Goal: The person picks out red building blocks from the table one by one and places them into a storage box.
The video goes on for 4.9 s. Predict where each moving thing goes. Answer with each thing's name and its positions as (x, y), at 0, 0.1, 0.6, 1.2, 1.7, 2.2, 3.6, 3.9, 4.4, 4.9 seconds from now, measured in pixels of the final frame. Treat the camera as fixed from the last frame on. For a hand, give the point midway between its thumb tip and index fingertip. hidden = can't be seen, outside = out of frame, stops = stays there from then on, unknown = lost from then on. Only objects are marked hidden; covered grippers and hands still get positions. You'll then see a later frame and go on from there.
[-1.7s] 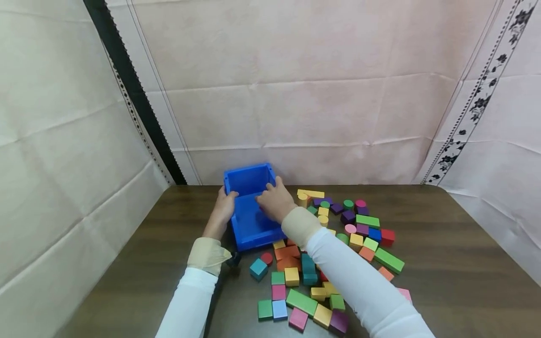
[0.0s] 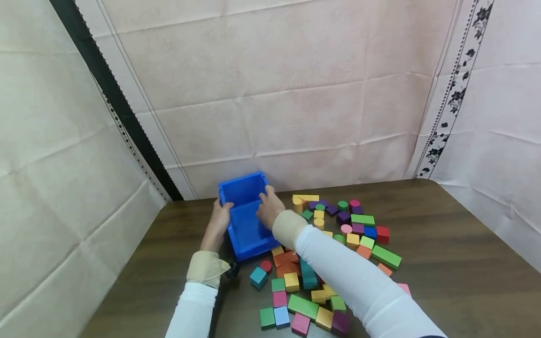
right hand: (266, 218) (266, 219) (253, 217) (260, 213) (264, 215) (267, 221) (261, 243) (259, 248) (260, 261) (263, 265)

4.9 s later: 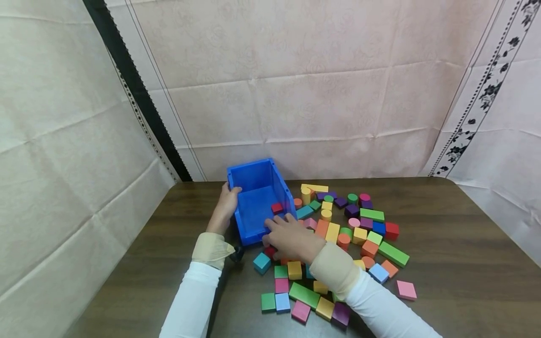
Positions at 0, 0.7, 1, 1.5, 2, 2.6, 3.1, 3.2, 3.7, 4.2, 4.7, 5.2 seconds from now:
red cylinder block: (270, 252) (269, 252) (268, 249) (260, 245) (256, 242) (255, 242) (255, 243) (256, 242) (253, 232) (251, 226) (250, 223) (249, 219)
right hand: (265, 253) (264, 254) (263, 253) (255, 247) (253, 246) (252, 246) (252, 246) (252, 245) (250, 237) (247, 230) (246, 228) (245, 222)

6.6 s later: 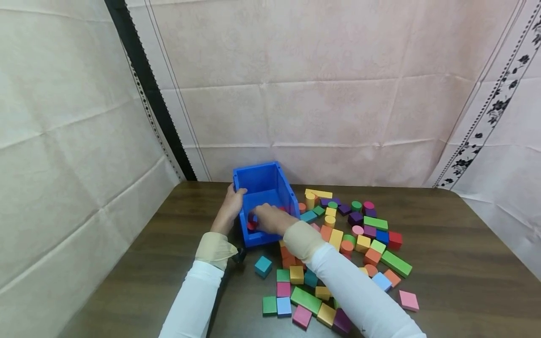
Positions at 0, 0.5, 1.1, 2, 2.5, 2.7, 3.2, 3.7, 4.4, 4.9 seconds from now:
right hand: (248, 224) (250, 225) (250, 223) (266, 232) (278, 230) (280, 232) (298, 240) (304, 246) stops

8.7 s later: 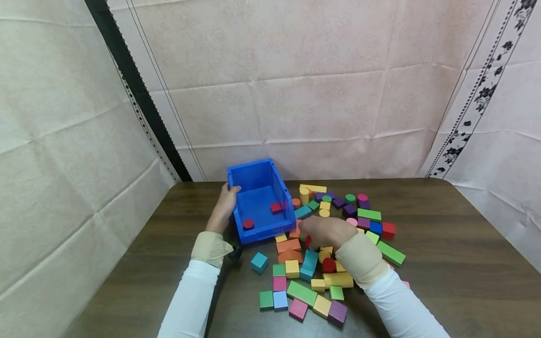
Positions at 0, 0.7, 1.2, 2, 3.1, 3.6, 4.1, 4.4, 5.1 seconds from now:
small red block: (309, 240) (307, 238) (303, 231) (296, 223) (283, 219) (278, 216) (276, 213) stops
right hand: (306, 247) (299, 239) (297, 234) (288, 228) (277, 223) (273, 219) stops

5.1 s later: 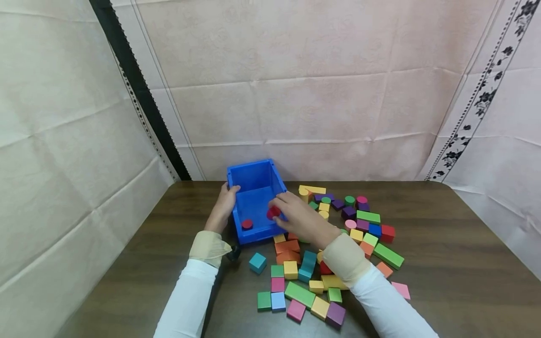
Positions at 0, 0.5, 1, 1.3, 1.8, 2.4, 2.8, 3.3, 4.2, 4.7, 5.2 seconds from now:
small red block: (273, 213) (275, 212) (276, 212) (276, 213) (274, 214) (274, 218) (273, 219) (273, 219) (271, 220) (271, 220) (270, 225)

